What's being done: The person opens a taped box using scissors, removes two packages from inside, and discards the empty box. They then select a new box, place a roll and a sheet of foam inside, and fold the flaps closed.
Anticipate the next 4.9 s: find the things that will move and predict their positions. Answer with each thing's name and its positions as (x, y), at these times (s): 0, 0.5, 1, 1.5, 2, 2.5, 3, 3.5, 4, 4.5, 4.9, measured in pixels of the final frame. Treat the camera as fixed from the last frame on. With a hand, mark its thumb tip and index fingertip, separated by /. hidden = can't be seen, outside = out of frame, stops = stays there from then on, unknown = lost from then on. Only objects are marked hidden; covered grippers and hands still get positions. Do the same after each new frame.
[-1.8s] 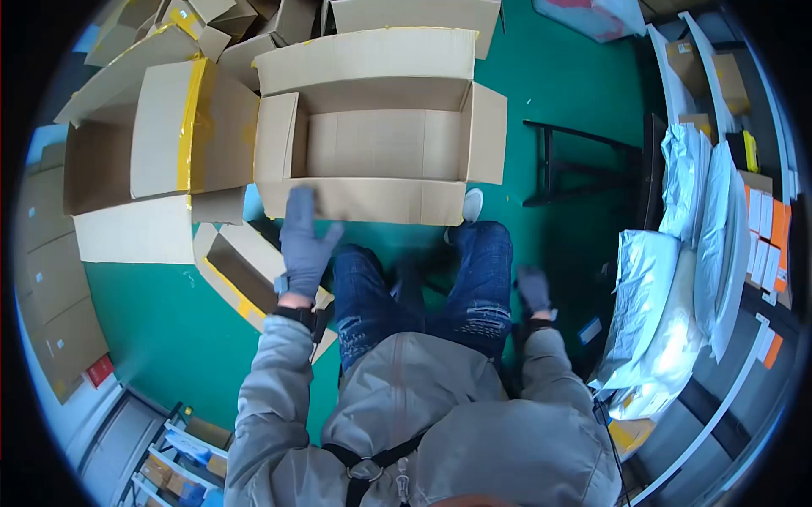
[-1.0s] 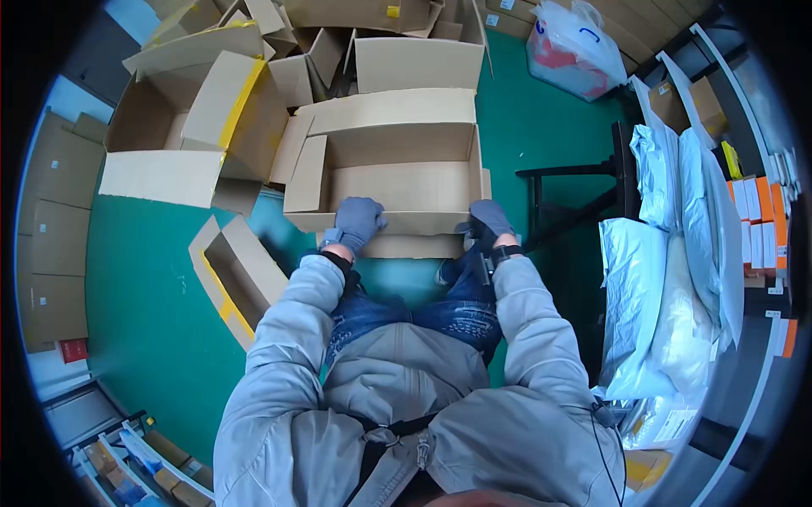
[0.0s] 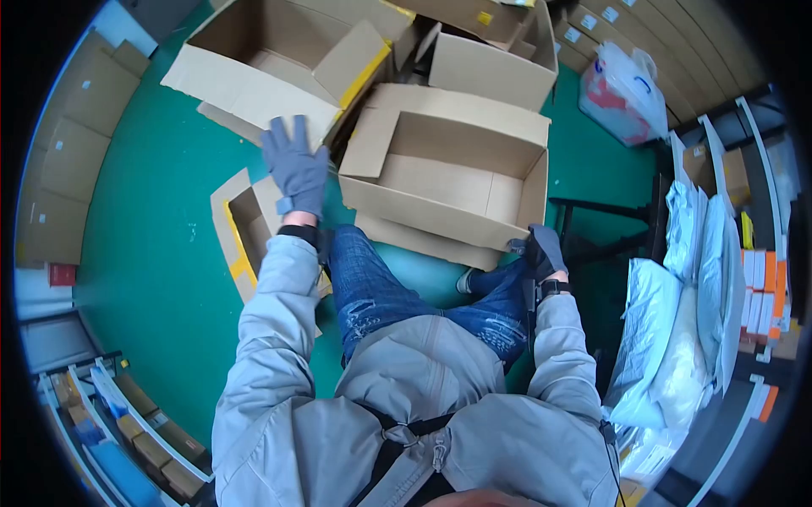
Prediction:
long open cardboard box: (448, 167) (475, 161) (492, 148) (512, 155) (525, 170) (502, 151) (472, 187) (487, 188) (500, 191) stops
large cardboard box with yellow tape: (292, 61) (293, 83) stops
small open cardboard box: (425, 241) (425, 241) (425, 241) (425, 241) (433, 235) (436, 227) (427, 263) (419, 251) (458, 276) stops
left hand: (325, 148)/(301, 116) (328, 168)/(294, 144) (337, 168)/(298, 149) (383, 198)/(354, 182) (384, 199)/(380, 202) (414, 258)/(411, 260) (436, 247)/(442, 222) (419, 232)/(417, 223) (447, 170)/(421, 131) (430, 154)/(421, 127) (428, 151)/(422, 129)
right hand: (530, 235)/(530, 232) (556, 238)/(556, 234) (577, 224)/(571, 224) (596, 256)/(602, 241) (614, 283)/(627, 269) (553, 287)/(559, 278) (510, 278)/(515, 278) (512, 289)/(511, 290) (508, 287)/(510, 287) (514, 279)/(516, 280) (513, 274)/(514, 275)

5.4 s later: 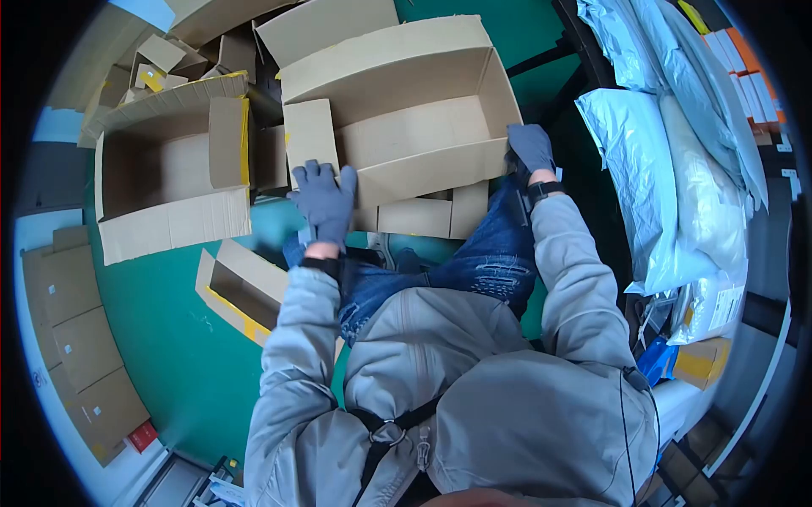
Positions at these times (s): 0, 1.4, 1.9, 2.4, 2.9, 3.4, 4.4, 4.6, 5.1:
long open cardboard box: (400, 117) (413, 131) (397, 122) (401, 111) (398, 121) (403, 125) (404, 114) (395, 110) (414, 123)
left hand: (351, 174)/(327, 168) (308, 180)/(299, 173) (302, 161)/(304, 168) (329, 171)/(293, 163) (307, 151)/(276, 140) (352, 174)/(336, 139) (358, 181)/(349, 153) (400, 180)/(392, 147) (558, 267)/(575, 240)
right hand: (509, 137)/(512, 137) (533, 144)/(532, 151) (521, 149)/(523, 158) (513, 166)/(535, 168) (496, 188)/(524, 163) (509, 170)/(534, 134) (538, 216)/(565, 189) (586, 318)/(610, 294) (621, 427)/(628, 412)

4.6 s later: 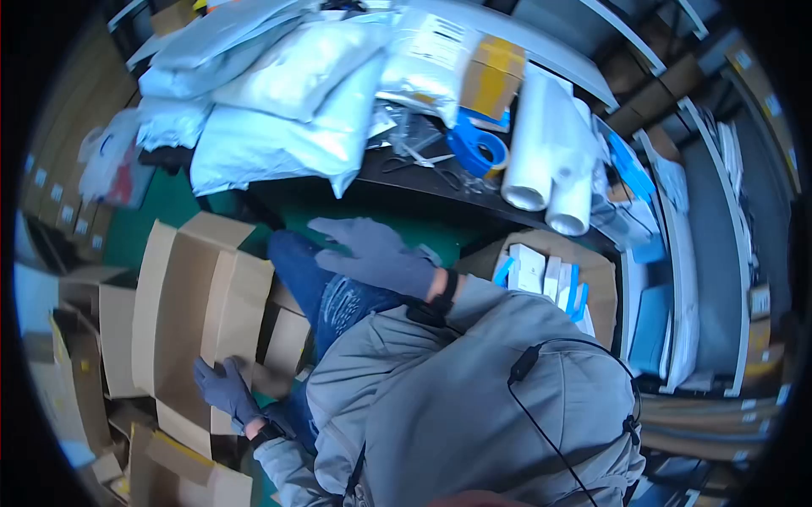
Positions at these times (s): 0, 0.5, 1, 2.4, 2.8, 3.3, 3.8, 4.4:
roll of stretch film: (533, 142) (533, 142) (530, 140) (539, 125) (521, 60) (217, 321) (214, 330) (212, 322)
left hand: (223, 362)/(198, 358) (286, 273)/(264, 253) (279, 300)/(264, 286) (289, 305)/(278, 290) (249, 310)/(236, 289) (124, 418)/(108, 393) (168, 422)/(169, 404) (174, 390)/(183, 386)
right hand: (325, 262)/(319, 224) (526, 203)/(512, 190) (520, 189)/(535, 172) (563, 208)/(541, 184) (557, 214)/(528, 187) (357, 243)/(330, 243) (211, 246)/(218, 246) (181, 269)/(185, 255)

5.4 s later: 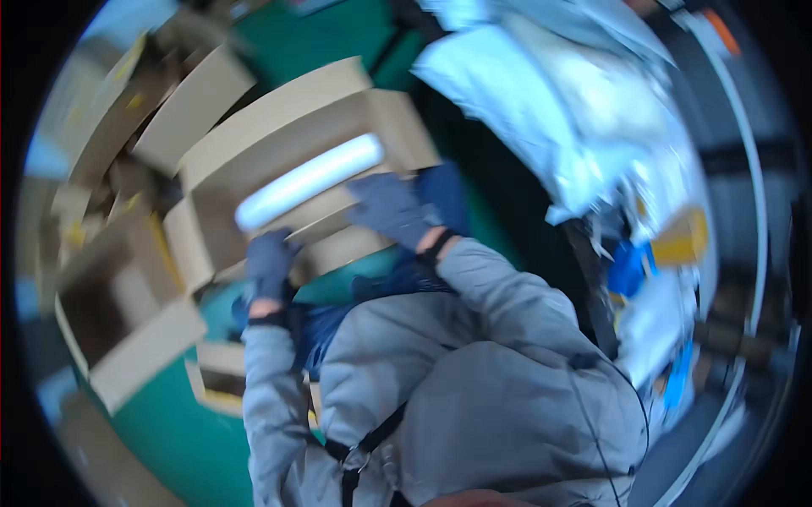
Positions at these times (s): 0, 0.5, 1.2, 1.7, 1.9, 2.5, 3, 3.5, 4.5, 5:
long open cardboard box: (304, 175) (309, 174) (304, 185) (290, 182) (290, 183) (289, 180) (289, 180) (296, 178) (296, 184) (280, 182)
white foam sheet: (653, 323) (653, 323) (659, 300) (735, 311) (714, 192) (278, 217) (300, 204) stops
left hand: (299, 244)/(289, 233) (326, 237)/(311, 212) (342, 232)/(334, 210) (334, 229)/(325, 217) (332, 231)/(321, 216) (230, 275)/(218, 277) (197, 260)/(209, 254) (229, 266)/(212, 252) (233, 268)/(218, 275) (193, 285)/(204, 273)
right hand: (352, 211)/(352, 188) (591, 287)/(609, 273) (635, 311)/(644, 321) (691, 318)/(691, 331) (652, 249)/(674, 232) (335, 197)/(316, 180) (371, 149)/(384, 118) (412, 149)/(425, 137) (413, 160)/(424, 143) (412, 160)/(405, 144)

